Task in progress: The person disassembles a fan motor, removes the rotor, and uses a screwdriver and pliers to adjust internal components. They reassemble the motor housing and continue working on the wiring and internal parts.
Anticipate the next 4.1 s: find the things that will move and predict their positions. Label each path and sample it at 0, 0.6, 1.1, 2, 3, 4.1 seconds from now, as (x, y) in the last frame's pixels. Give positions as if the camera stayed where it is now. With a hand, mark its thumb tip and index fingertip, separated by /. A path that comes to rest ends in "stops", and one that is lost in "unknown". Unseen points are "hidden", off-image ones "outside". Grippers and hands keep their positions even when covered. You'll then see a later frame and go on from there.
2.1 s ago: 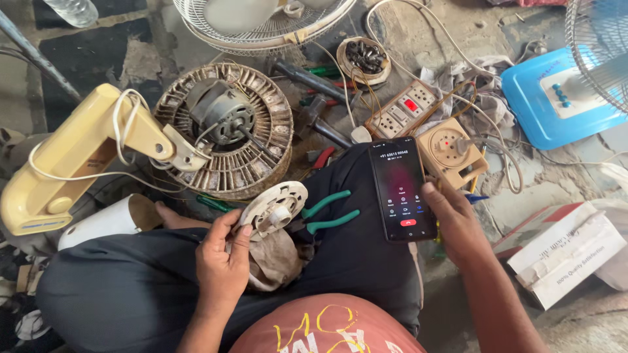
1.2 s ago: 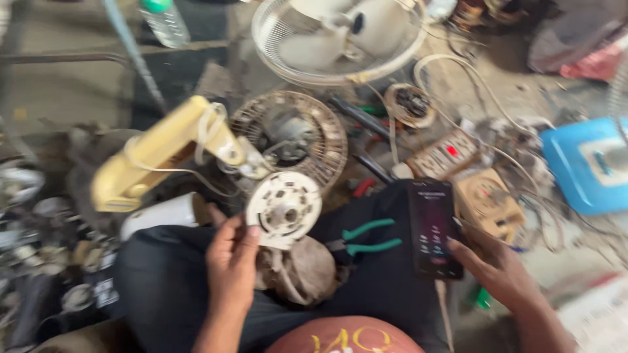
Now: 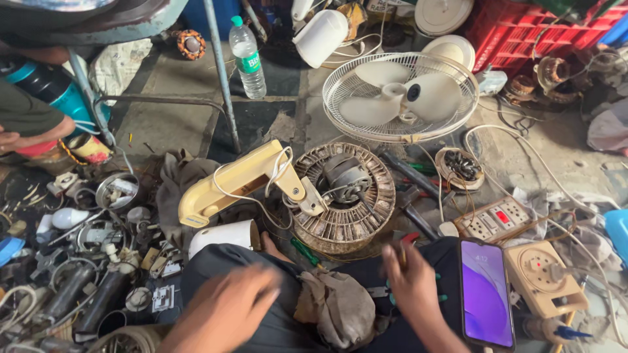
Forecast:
fan motor with yellow mounting arm: (346, 180) (349, 177) (350, 180) (351, 178) (344, 179) (327, 201)
yellow-handled screwdriver: (402, 257) (382, 214) (387, 218) hidden (349, 164) (373, 183)
left hand: (267, 297)/(265, 285) (355, 193)/(338, 147) (357, 195)/(337, 149) (353, 197)/(336, 151) (277, 190)/(281, 195) (309, 136)/(303, 128)
right hand: (388, 253)/(390, 253) (374, 212)/(381, 218) (377, 212)/(381, 224) (370, 220)/(375, 222) (337, 180)/(341, 154) (350, 183)/(351, 185)

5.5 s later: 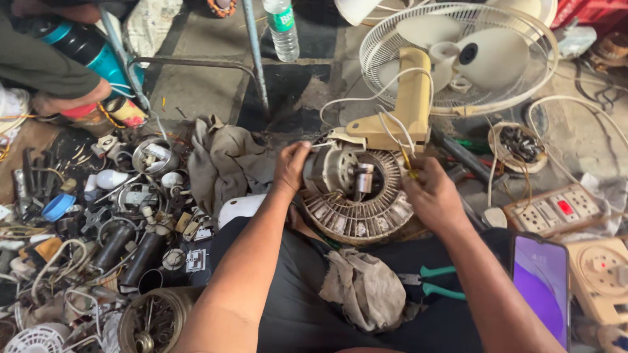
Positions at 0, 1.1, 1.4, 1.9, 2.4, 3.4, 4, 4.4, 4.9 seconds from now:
yellow-handled screwdriver: (410, 169) (391, 170) (387, 171) (375, 189) (371, 189) (370, 187) (374, 185) (366, 185) (371, 185)
left hand: (308, 142)/(312, 151) (309, 136)/(308, 147) (312, 150)/(297, 140) (315, 179)/(313, 148) (316, 178)/(317, 147) stops
right hand: (404, 177)/(408, 161) (377, 169)/(369, 158) (393, 182)/(395, 173) (371, 194)/(374, 182) (367, 199)/(369, 184) (367, 196)/(365, 184) (366, 191)/(367, 180) (367, 189)/(366, 187) (363, 192)/(361, 182)

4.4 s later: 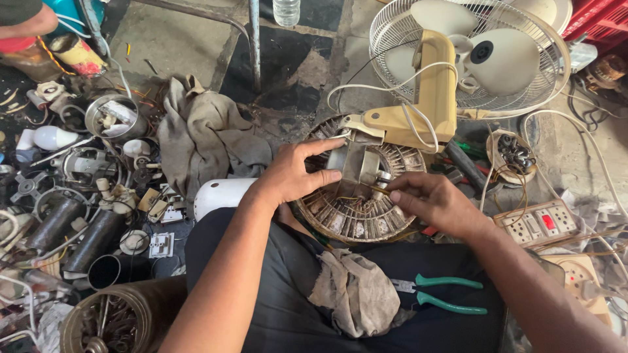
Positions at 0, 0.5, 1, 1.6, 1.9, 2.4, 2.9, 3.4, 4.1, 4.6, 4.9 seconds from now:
yellow-handled screwdriver: (389, 192) (401, 195) (381, 188) (386, 187) (399, 191) (398, 196) (398, 199) (401, 201) (393, 205) (385, 197) (384, 195)
left hand: (339, 177)/(342, 141) (340, 176)/(343, 140) (341, 175)/(344, 139) (338, 173)/(342, 136) (336, 178)/(342, 139) (328, 192)/(327, 175) (327, 189)/(326, 175) (327, 189)/(326, 176) (329, 188)/(327, 177) stops
right hand: (391, 198)/(387, 194) (390, 202)/(388, 190) (385, 192)/(384, 210) (394, 191)/(393, 190) (392, 195)/(393, 186) (425, 186)/(424, 181) (425, 199)/(419, 190) (417, 209)/(421, 193) (410, 203)/(398, 208) (396, 203)/(390, 203) (392, 199)/(389, 195)

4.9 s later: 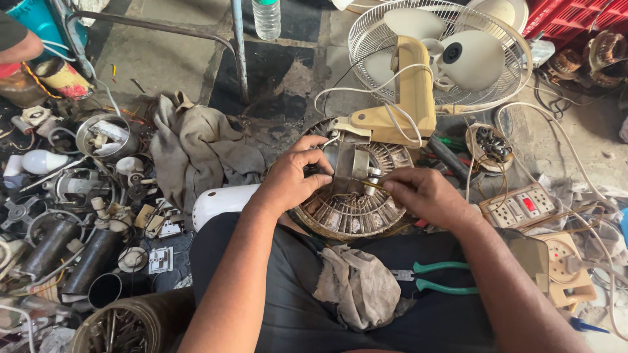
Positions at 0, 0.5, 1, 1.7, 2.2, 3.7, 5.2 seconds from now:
right hand: (386, 188)/(382, 185) (386, 191)/(382, 183) (385, 197)/(388, 185) (390, 182)/(387, 190) (388, 192)/(385, 182) (377, 190)/(378, 182) (358, 191)/(363, 177)

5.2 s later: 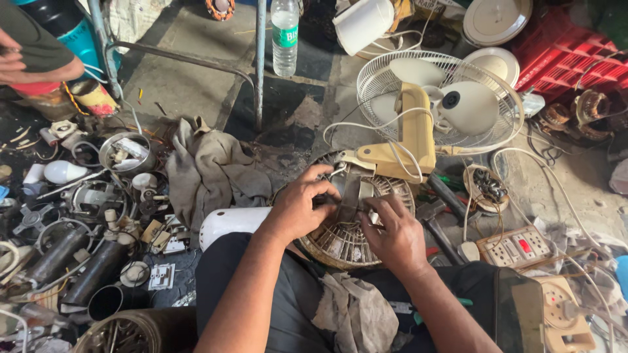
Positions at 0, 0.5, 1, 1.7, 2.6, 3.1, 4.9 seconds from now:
left hand: (333, 211)/(334, 199) (343, 213)/(342, 204) (343, 191)/(338, 186) (371, 227)/(368, 220) (371, 223)/(372, 215) (369, 237)/(369, 227) unknown
right hand: (363, 218)/(369, 205) (375, 229)/(375, 219) (405, 223)/(412, 216) (391, 238)/(386, 225) (394, 239)/(391, 222) (399, 247)/(392, 231) (423, 246)/(416, 242)

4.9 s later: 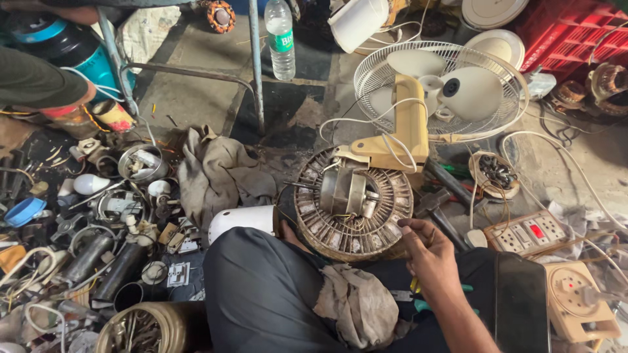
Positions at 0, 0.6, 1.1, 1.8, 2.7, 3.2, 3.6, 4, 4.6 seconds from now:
fan motor with yellow mounting arm: (343, 191) (343, 191) (346, 192) (339, 174) (265, 159) (274, 160) (276, 162) (272, 169) (289, 176)
yellow-handled screwdriver: (415, 283) hidden hidden hidden (381, 265) (385, 258) (356, 250) (375, 248) (344, 179)
right hand: (405, 229)/(399, 227) (399, 196)/(404, 181) (377, 201)/(384, 190) (371, 172)/(369, 170) (352, 223)/(353, 212) (379, 228)/(376, 225) (358, 264)/(355, 255) (374, 218)/(358, 219) (351, 139)/(334, 151)

